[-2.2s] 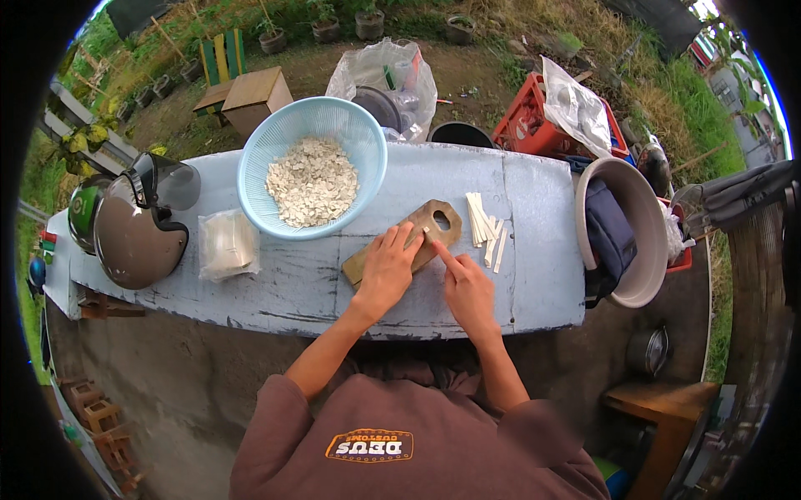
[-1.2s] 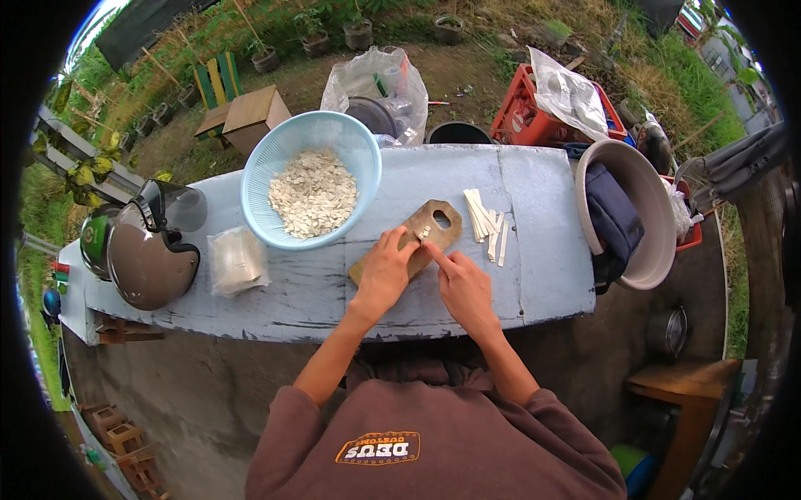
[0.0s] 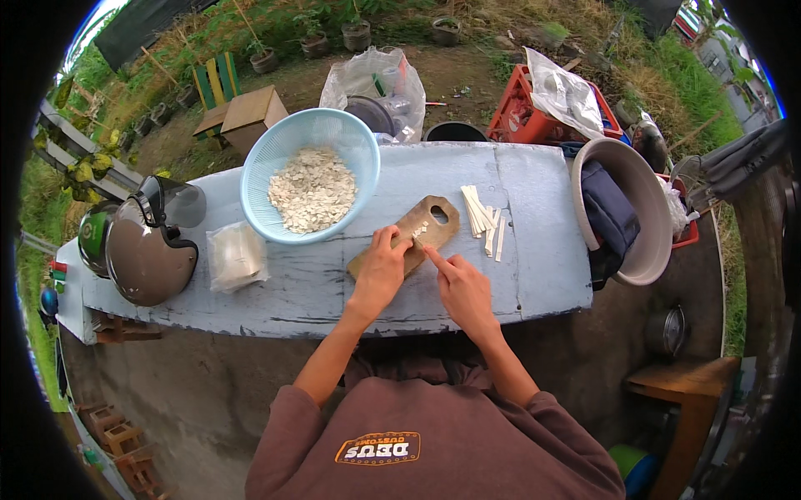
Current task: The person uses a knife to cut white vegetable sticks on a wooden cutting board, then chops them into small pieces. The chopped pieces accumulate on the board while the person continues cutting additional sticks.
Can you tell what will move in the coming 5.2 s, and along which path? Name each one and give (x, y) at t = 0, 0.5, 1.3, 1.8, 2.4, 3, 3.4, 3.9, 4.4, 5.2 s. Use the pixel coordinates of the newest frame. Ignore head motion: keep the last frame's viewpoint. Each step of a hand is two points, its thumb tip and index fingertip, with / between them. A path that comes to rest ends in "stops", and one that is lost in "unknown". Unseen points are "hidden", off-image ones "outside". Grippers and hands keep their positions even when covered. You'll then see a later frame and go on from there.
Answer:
small knife with pink handle: (424, 247) (430, 253) (415, 249) (414, 252) (411, 254) (415, 260) (407, 258) (408, 259) (415, 267) (433, 247)
white vegetable stick: (413, 237) (412, 239) (408, 243) (407, 245) (405, 247) (404, 250) (401, 253) (399, 252) (395, 257) hidden
left hand: (402, 257)/(408, 246) (401, 259)/(409, 244) (399, 259)/(405, 250) (397, 260)/(403, 251) (396, 261)/(401, 253) (395, 263)/(397, 256) (395, 265)/(396, 258) (393, 265)/(394, 257) (392, 271)/(392, 262) (395, 282)/(393, 262)
right hand: (441, 274)/(429, 249) (449, 279)/(435, 255) (432, 273)/(419, 249) (432, 276)/(418, 252) (429, 277)/(416, 254) (432, 283)/(418, 261) (425, 281)/(411, 258) (426, 282)/(412, 260) (433, 291)/(419, 268) (447, 275)/(436, 249)

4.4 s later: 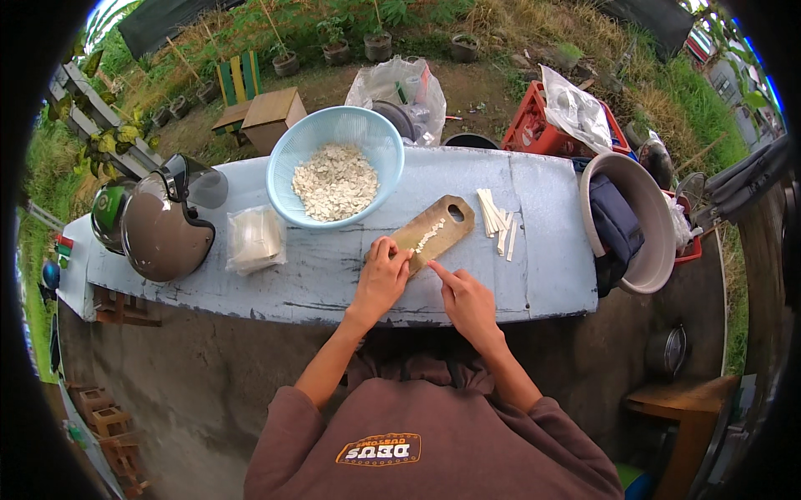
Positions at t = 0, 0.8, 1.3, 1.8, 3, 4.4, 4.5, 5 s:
small knife with pink handle: (429, 262) (448, 245) (455, 231) (451, 231) (450, 236) (511, 238) (510, 238) (479, 234)
bunch of chopped white vegetable pieces: (428, 235) (428, 235) (428, 235) (429, 233) (440, 228) hidden hidden (442, 227)
left hand: (407, 266)/(407, 258) (408, 277)/(408, 257) (419, 263)/(415, 251) (421, 249)/(420, 237) (438, 235)/(441, 217) (472, 205)/(465, 205) (470, 209)/(463, 208) (389, 249)/(383, 252)
right hand: (445, 288)/(433, 264) (459, 272)/(450, 246) (465, 258)/(458, 233) (459, 259)/(453, 233) (459, 260)/(452, 235) (512, 265)/(513, 238) (511, 265)/(512, 238) (487, 261)/(483, 233)

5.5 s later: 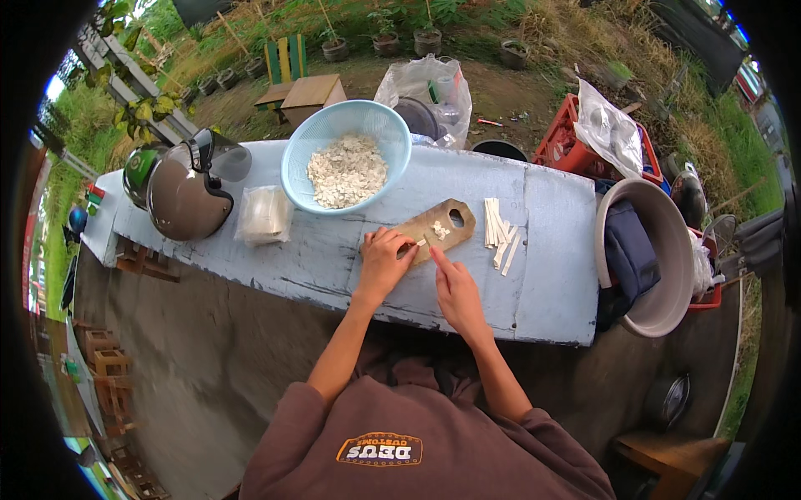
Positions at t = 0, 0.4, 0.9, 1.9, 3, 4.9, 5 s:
small knife with pink handle: (432, 247) (431, 251) (441, 262) (433, 262) (426, 265) (413, 265) (414, 264)
left hand: (416, 251)/(413, 245) (416, 254)/(420, 247) (413, 257)/(422, 250) (402, 262)/(417, 252) (400, 262)/(411, 255) (393, 266)/(400, 260) (392, 266)/(401, 259)
right hand: (438, 272)/(434, 248) (437, 273)/(433, 252) (447, 283)/(442, 261) (440, 279)/(435, 257) (434, 285)/(429, 264) (419, 282)/(413, 259) (419, 281)/(414, 259)

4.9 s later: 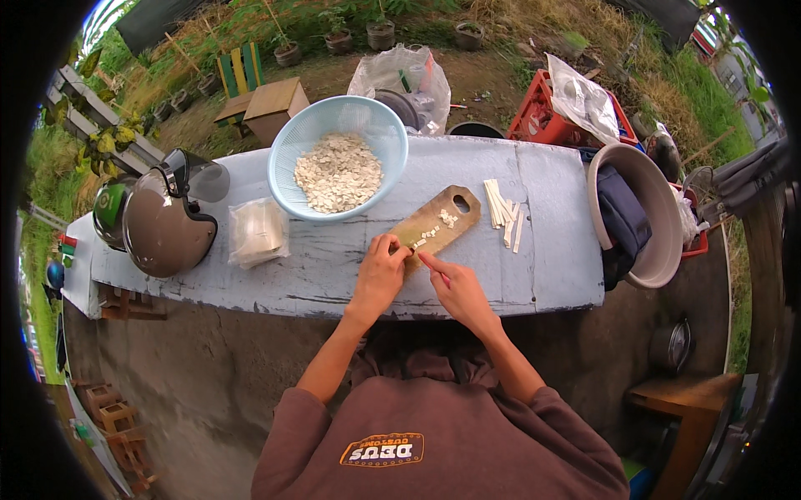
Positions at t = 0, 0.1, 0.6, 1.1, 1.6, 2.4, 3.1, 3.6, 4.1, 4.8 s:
small knife with pink handle: (423, 257) (424, 256) (420, 258) (418, 265) (424, 267) (412, 265) (412, 269) (447, 252) (453, 244) (447, 240)
left hand: (402, 263)/(408, 255) (401, 262)/(409, 254) (398, 263)/(408, 255) (399, 269)/(405, 261) (398, 266)/(403, 258) (393, 271)/(397, 264) (393, 274)/(395, 266) (401, 278)/(404, 263) (418, 249)/(416, 243) (422, 237)/(421, 219)
right hand: (433, 273)/(423, 252) (433, 273)/(422, 252) (430, 275)/(420, 254) (431, 283)/(420, 262) (436, 287)/(426, 264) (423, 284)/(413, 262) (425, 288)/(413, 266) (457, 266)/(449, 246) (461, 259)/(455, 238) (455, 262)/(449, 239)

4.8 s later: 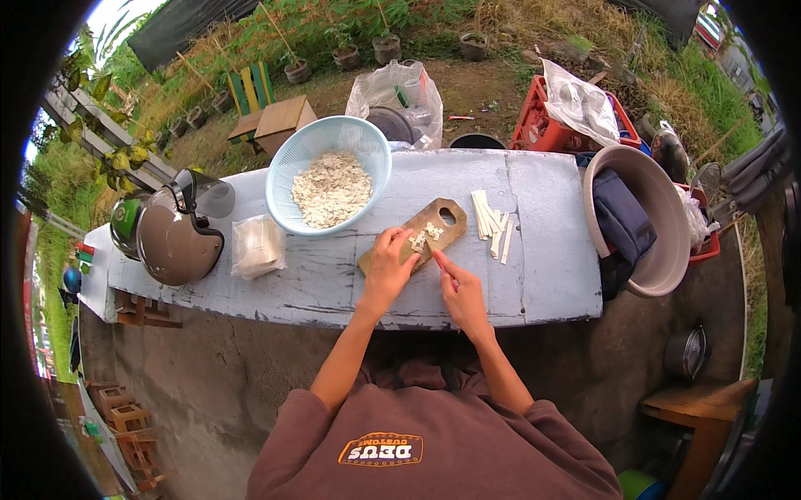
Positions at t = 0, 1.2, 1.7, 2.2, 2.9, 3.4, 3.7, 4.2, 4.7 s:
small knife with pink handle: (436, 252) (462, 245) (478, 254) (522, 241) (515, 233) (516, 232) (518, 233) (490, 239) (444, 268)
wooden cutting board: (413, 242) (413, 242) (413, 242) (427, 231) (436, 225) stops
white vegetable stick: hidden hidden hidden hidden hidden (499, 219) (490, 227) (427, 238) (424, 240)
bunch of chopped white vegetable pieces: (424, 236) (432, 231) (437, 230) (457, 206) stops
left hand: (412, 250)/(410, 232) (432, 243)/(433, 218) (444, 244)/(443, 218) (431, 260)/(419, 227) (493, 239)/(488, 226) (492, 232)/(490, 223) (475, 238)/(478, 230) (413, 251)/(413, 242) (416, 250)/(415, 242)
right hand: (444, 274)/(438, 251) (468, 261)/(463, 238) (482, 272)/(480, 252) (521, 259)/(524, 239) (512, 255)/(517, 232) (514, 252)/(518, 230) (518, 250)/(520, 229) (494, 258)/(493, 236) (457, 286)/(444, 264)

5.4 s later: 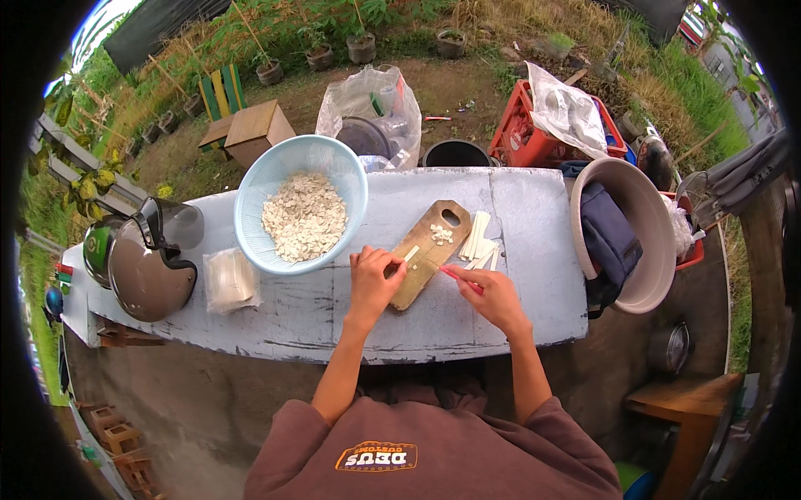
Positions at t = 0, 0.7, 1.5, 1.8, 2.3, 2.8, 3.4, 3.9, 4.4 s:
small knife with pink handle: (447, 271) (442, 260) (431, 265) (427, 259) (424, 266) (432, 277) (429, 283) (425, 284) (419, 282)
left hand: (403, 266)/(399, 266) (405, 264)/(410, 256) (406, 272)/(416, 258) (406, 285)/(419, 268) (405, 290)/(417, 272) (410, 297)/(418, 274) (409, 296)/(414, 277) (408, 297)/(412, 280) (408, 303)/(410, 282)
right hand: (462, 285)/(447, 266) (454, 279)/(444, 256) (442, 285)/(433, 264) (438, 279)/(429, 258) (437, 288)/(429, 266) (443, 302)/(435, 278) (437, 308)/(431, 283) (435, 310)/(427, 285) (431, 308)/(421, 284)

